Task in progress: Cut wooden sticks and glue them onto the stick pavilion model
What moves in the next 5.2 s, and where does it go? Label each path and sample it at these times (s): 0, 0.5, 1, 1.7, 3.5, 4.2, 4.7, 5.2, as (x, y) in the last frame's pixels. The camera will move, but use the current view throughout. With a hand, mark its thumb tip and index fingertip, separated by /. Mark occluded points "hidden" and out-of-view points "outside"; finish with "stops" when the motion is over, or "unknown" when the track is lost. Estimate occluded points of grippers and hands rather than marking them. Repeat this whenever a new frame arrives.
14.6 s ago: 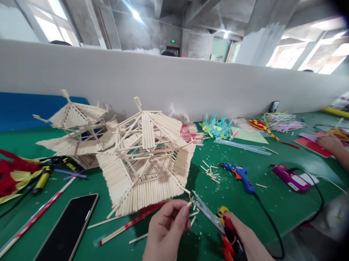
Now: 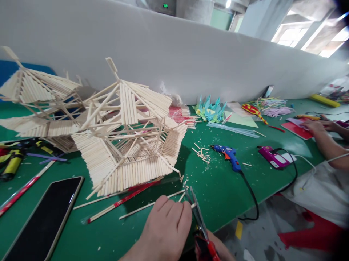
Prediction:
red and yellow scissors: (202, 231) (208, 219) (214, 206) (204, 216) hidden (191, 234) (194, 221) (193, 224)
short wooden stick: (193, 206) (186, 205) (178, 195) (179, 199) hidden hidden (182, 204) (182, 199)
left hand: (187, 220)/(191, 207) (180, 221)/(182, 216) (174, 203)/(179, 209) (179, 203)/(185, 214) (168, 224)/(175, 233) (168, 238)/(173, 258) (175, 212)/(180, 225) (175, 217)/(184, 213)

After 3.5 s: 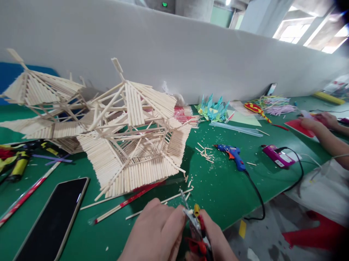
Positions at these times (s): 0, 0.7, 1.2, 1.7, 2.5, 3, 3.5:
red and yellow scissors: hidden (198, 234) (200, 221) (200, 224) (200, 228) (199, 226) hidden
short wooden stick: hidden hidden (191, 205) (191, 199) (190, 199) (187, 196) (183, 198)
left hand: (177, 225)/(184, 234) (178, 239)/(184, 259) (184, 213)/(189, 226) (185, 218)/(193, 213) (183, 212)/(188, 202) (182, 204)/(186, 208) (179, 206)/(185, 207)

